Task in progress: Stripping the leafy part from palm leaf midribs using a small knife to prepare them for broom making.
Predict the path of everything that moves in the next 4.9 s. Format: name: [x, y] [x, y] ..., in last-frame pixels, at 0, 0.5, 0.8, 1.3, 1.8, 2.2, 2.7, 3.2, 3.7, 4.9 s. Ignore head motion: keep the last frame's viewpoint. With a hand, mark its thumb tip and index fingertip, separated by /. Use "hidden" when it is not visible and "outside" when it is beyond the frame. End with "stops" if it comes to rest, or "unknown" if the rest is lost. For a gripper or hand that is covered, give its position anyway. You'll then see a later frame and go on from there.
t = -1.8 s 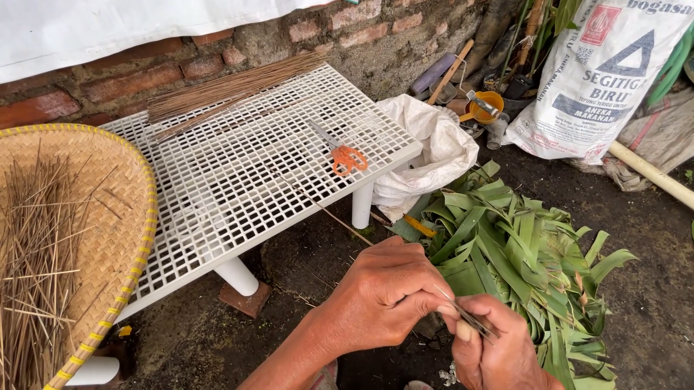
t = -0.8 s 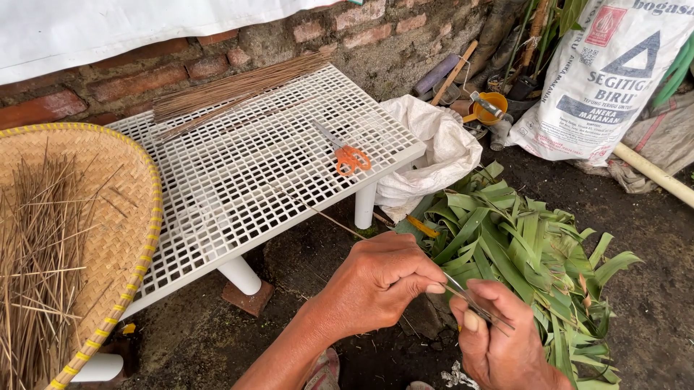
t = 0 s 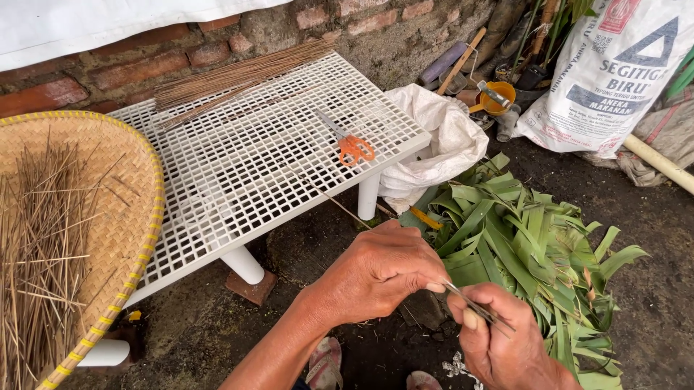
small knife with black handle: [473, 305] [459, 302] [460, 302] [465, 299] [464, 296] [458, 300] [459, 288] [445, 286] [456, 290] [446, 289]
thin brown palm midrib: [369, 227] [377, 225] [380, 228] [405, 258] [407, 264] [428, 282] [426, 270] [432, 280] [429, 277] [451, 289]
left hand: [430, 279]/[442, 288] [431, 281]/[442, 296] [434, 286]/[444, 296] [425, 276]/[429, 282] [430, 283]/[436, 280] [425, 286]/[427, 285] [414, 274]/[420, 268] [418, 276]/[426, 275] [404, 268]/[412, 270] [399, 266]/[402, 263]
right hand: [465, 312]/[458, 306] [456, 308]/[453, 309] [455, 309]/[454, 309] [464, 308]/[462, 289] [456, 302]/[456, 287] [456, 303]/[452, 293] [456, 298]/[456, 285] [446, 292]/[442, 286] [454, 296]/[451, 288] [450, 300]/[447, 305]

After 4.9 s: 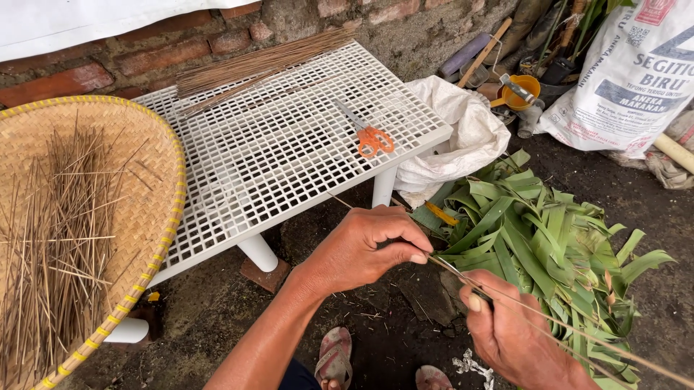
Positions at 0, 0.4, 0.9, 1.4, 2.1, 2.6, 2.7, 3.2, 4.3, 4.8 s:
small knife with black handle: [468, 284] [456, 278] [469, 280] [456, 274] [460, 275] [448, 268] [445, 267] [457, 267] [453, 262] [439, 211]
thin brown palm midrib: [477, 285] [483, 292] [504, 294] [519, 298] [528, 299] [532, 304] [532, 311] [530, 305] [523, 302] [506, 315]
left hand: [423, 259]/[426, 255] [432, 262]/[436, 263] [412, 248]/[415, 248] [426, 259]/[430, 256] [415, 251]/[420, 246] [422, 253]/[423, 252] [423, 254]/[424, 254] [404, 244]/[415, 236] [422, 249]/[434, 236] [434, 218]/[443, 242]
right hand: [472, 295]/[468, 300] [464, 295]/[456, 276] [474, 298]/[466, 283] [462, 292]/[452, 275] [463, 292]/[456, 275] [458, 288]/[447, 268] [456, 287]/[445, 267] [462, 285]/[455, 271] [464, 284]/[452, 259] [469, 253]/[472, 228]

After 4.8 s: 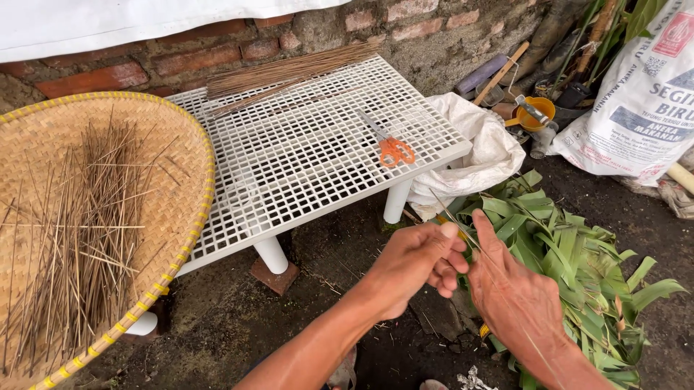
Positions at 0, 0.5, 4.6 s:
small knife with black handle: [455, 222] [440, 217] hidden
thin brown palm midrib: [520, 325] [508, 313] hidden
left hand: [454, 229]/[460, 252] [457, 234]/[457, 251] [285, 107]/[285, 104]
right hand: [483, 265]/[487, 240] [471, 260]/[478, 209] unknown

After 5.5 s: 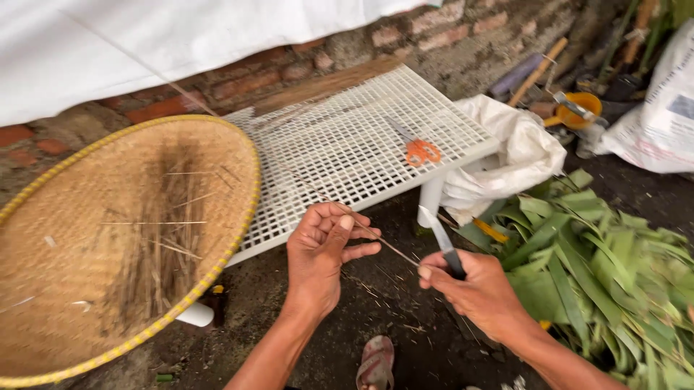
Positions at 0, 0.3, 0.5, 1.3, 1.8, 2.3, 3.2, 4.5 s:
small knife with black handle: [445, 244] [457, 260] [482, 272] [499, 277] [498, 271] [486, 242] [481, 246] hidden
thin brown palm midrib: [276, 160] [290, 171] [323, 193] [317, 226] [309, 212] [327, 227] [368, 218] [346, 201]
left hand: [351, 219]/[349, 213] [331, 203]/[331, 200] [334, 203]/[334, 199] [458, 281]/[462, 271] [468, 273]/[461, 276] [451, 251]/[453, 252] [451, 275]/[453, 275] [433, 259]/[434, 264]
right hand: [428, 275]/[422, 274] [442, 286]/[439, 285] [466, 295]/[462, 290] [487, 287]/[485, 272] [480, 283]/[477, 271] [469, 253]/[466, 258] [468, 260]/[464, 250] unknown

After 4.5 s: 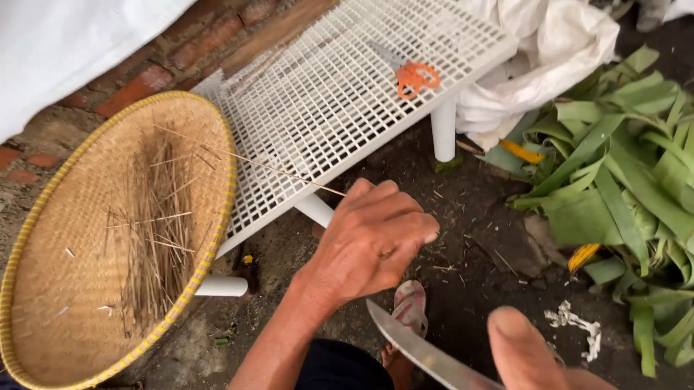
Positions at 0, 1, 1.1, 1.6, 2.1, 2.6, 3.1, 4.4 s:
small knife with black handle: hidden [531, 212] [529, 215] [532, 237] [520, 241] [499, 258] [497, 262] [505, 270]
thin brown palm midrib: [298, 179] [334, 187] [336, 189] [352, 186] [368, 189] [374, 190] [373, 189] [375, 196]
left hand: [422, 236]/[424, 242] [460, 245]/[464, 244] [467, 246]/[467, 246] [469, 255]/[475, 254] [474, 263]/[470, 273] [473, 264]/[474, 278] [473, 266]/[472, 280] [485, 267]/[484, 281]

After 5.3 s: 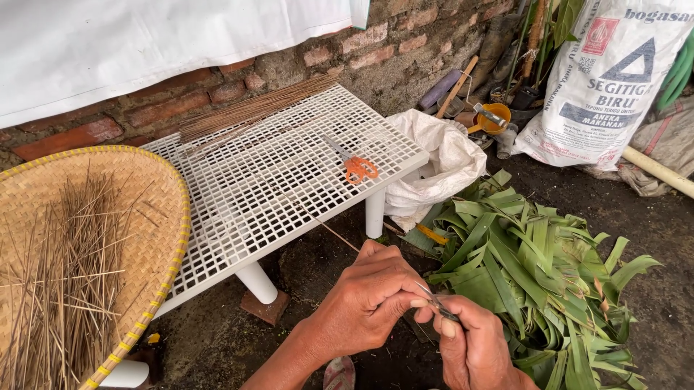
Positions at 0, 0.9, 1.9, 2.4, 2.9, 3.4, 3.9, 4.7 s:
small knife with black handle: [439, 307] [436, 311] [435, 305] [437, 309] [433, 310] [421, 321] [425, 328] [447, 311]
left hand: [421, 296]/[421, 305] [416, 295]/[420, 307] [418, 292]/[420, 304] [421, 297]/[417, 304] [417, 301]/[413, 311] [403, 302]/[412, 311] [424, 304]/[423, 318] [424, 296]/[427, 308]
right hand: [442, 319]/[424, 316] [442, 321]/[433, 309] [438, 313]/[425, 312] [440, 316]/[431, 312] [435, 317]/[432, 316] [434, 328]/[432, 317] [439, 338]/[434, 327] [447, 323]/[432, 313]

